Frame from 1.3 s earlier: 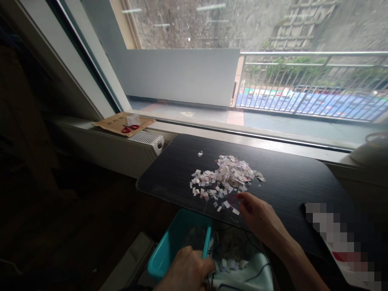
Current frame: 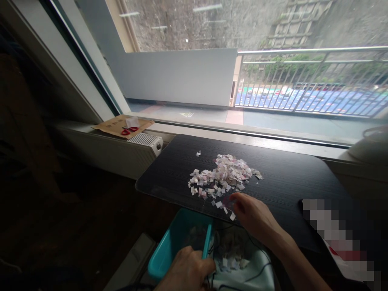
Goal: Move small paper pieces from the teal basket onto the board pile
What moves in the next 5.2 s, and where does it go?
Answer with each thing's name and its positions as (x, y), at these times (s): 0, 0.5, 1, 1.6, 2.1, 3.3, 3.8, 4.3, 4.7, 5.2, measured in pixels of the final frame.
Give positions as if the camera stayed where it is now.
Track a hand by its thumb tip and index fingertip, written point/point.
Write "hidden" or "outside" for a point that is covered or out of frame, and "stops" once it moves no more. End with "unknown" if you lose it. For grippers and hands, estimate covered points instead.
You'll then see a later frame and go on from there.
teal plastic basket: (181, 245) (181, 244) (180, 244) (183, 244) (183, 245) (188, 242) (182, 234) (186, 236) (193, 238) (197, 238)
pale green plastic bin: (242, 261) (241, 259) (240, 259) (243, 261) (244, 263) (244, 263) (245, 264) (242, 254) (246, 253) (248, 257)
small clear pink ruler: (227, 200) (229, 202) (229, 197) (234, 208) (234, 196) (237, 212) (234, 230) (237, 215) (232, 202) (223, 202)
left hand: (207, 287)/(206, 284) (204, 289)/(207, 283) (206, 288)/(207, 283) (206, 290)/(209, 286) (208, 290)/(210, 287) outside (217, 282)/(204, 281) (215, 286)/(207, 279) (216, 279)/(211, 279) (220, 281)/(213, 280)
right hand: (239, 204)/(231, 201) (238, 205)/(230, 202) (238, 202)/(231, 199) (244, 207)/(235, 207) (245, 198)/(238, 195) (247, 214)/(236, 209) (246, 232)/(235, 234) (248, 220)/(237, 216) (241, 206)/(234, 203) (233, 205)/(224, 203)

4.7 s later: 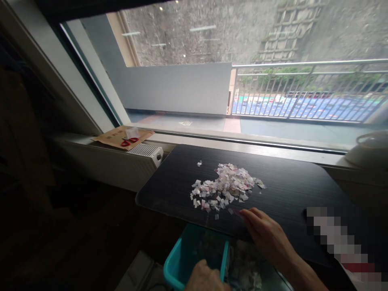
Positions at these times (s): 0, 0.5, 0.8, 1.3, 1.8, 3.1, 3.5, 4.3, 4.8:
teal plastic basket: (198, 255) (202, 255) (203, 257) (207, 258) (209, 258) (205, 258) (206, 254) (202, 253) (200, 255)
pale green plastic bin: (255, 271) (257, 275) (258, 277) (262, 282) (264, 285) (258, 288) (256, 284) (256, 274) (255, 277)
small clear pink ruler: (237, 213) (228, 214) (224, 218) (229, 214) (220, 220) (213, 229) (217, 224) (219, 209) (213, 217)
right hand: (247, 218)/(238, 215) (238, 217)/(229, 215) (234, 220)/(225, 219) (238, 219)/(231, 217) (231, 223)/(222, 222) (224, 228)/(216, 230) (227, 227)/(220, 229) (227, 216)/(219, 215) (223, 218)/(215, 218)

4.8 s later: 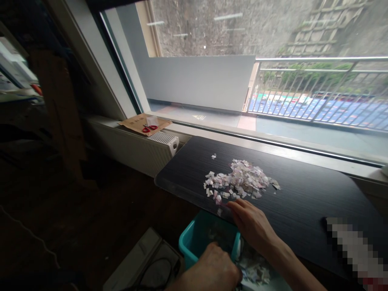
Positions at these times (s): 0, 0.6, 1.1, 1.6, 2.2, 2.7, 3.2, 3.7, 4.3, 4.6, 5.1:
teal plastic basket: (209, 238) (209, 237) (210, 237) (211, 237) (213, 237) (210, 238) (213, 237) (213, 237) (207, 235) (203, 234) (201, 233)
pale green plastic bin: (262, 268) (262, 267) (263, 266) (264, 267) (267, 269) (264, 277) (269, 268) (268, 270) (264, 266) (260, 264) (258, 264)
small clear pink ruler: (225, 207) (222, 203) (226, 197) (228, 203) (235, 202) (223, 214) (236, 197) (228, 203) (236, 199) (236, 197) (241, 203)
left hand: outside/(226, 290) outside/(228, 289) outside/(228, 288) outside/(229, 289) outside/(230, 289) outside/(232, 290) outside/(231, 290) outside outside/(227, 285) (225, 284)/(223, 281) (223, 290)/(221, 285)
right hand: (235, 209)/(226, 208) (234, 209)/(226, 209) (235, 202)/(228, 200) (237, 207)/(229, 206) (242, 207)/(235, 206) (233, 217)/(225, 218) (244, 201)/(238, 199) (235, 209)/(228, 209) (245, 204)/(238, 202) (245, 202)/(238, 201) (252, 206)/(244, 205)

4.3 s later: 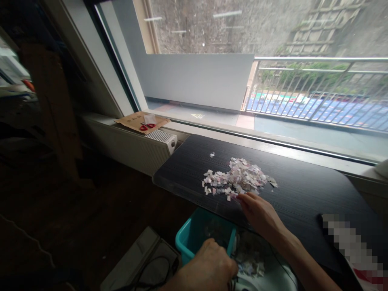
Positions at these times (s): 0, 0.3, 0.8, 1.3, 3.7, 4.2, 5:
teal plastic basket: (206, 233) (201, 231) (199, 231) (194, 230) (214, 231) (213, 230) (210, 231)
pale green plastic bin: (262, 263) (258, 261) (255, 260) (251, 259) (258, 252) (262, 254) (263, 255)
small clear pink ruler: (235, 196) (235, 195) (240, 200) (237, 208) (231, 206) (233, 209) (240, 208)
left hand: (229, 288)/(225, 281) (223, 281)/(221, 277) (221, 287)/(220, 281) (217, 281)/(215, 278) (237, 279)/(229, 276) (236, 275)/(231, 277) (231, 278)/(227, 277)
right hand: (243, 202)/(236, 200) (243, 200)/(236, 199) (251, 204)/(242, 203) (246, 209)/(239, 211) (239, 208)/(233, 212) (244, 211)/(240, 215) (250, 208)/(244, 213)

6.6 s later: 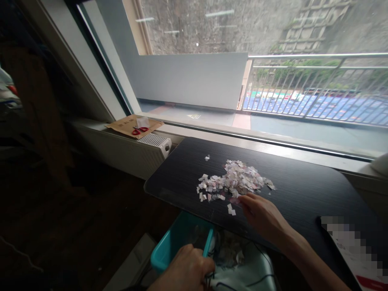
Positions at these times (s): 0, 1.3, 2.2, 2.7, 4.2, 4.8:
teal plastic basket: (182, 240) (197, 243) (203, 244) (193, 242) (191, 244) (186, 243)
pale green plastic bin: (241, 261) (257, 269) (261, 270) (253, 268) (253, 270) (247, 269)
small clear pink ruler: (235, 200) (228, 211) (228, 202) (229, 198) (238, 208) (232, 213)
left hand: (206, 288)/(205, 288) outside outside outside outside outside
right hand: (243, 204)/(237, 207) (241, 213)/(233, 215) (236, 207)/(230, 209) (240, 203)/(233, 206) (247, 210)/(239, 211) (242, 216)/(234, 218)

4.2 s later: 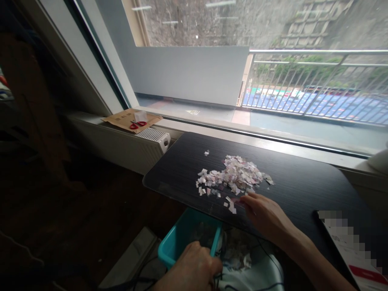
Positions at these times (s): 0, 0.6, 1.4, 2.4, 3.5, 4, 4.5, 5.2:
teal plastic basket: (190, 236) (184, 236) (180, 234) (203, 237) (206, 236) (205, 236) stops
pale green plastic bin: (250, 260) (245, 259) (241, 259) (261, 265) (261, 266) (258, 269) (256, 273) (256, 261)
small clear pink ruler: (236, 202) (230, 207) (235, 217) (222, 194) (218, 206) (213, 209) (212, 215) (217, 192)
left hand: (212, 290)/(209, 285) (204, 285)/(205, 285) (200, 280)/(203, 280) outside/(223, 288) outside/(225, 290) outside/(224, 290) outside/(226, 289) outside/(222, 288)
right hand: (245, 203)/(237, 205) (241, 210)/(232, 212) (248, 227)/(237, 227) (233, 198)/(225, 199) (231, 209)/(225, 212) (223, 211)/(218, 216) (225, 216)/(221, 223) (227, 198)/(222, 200)

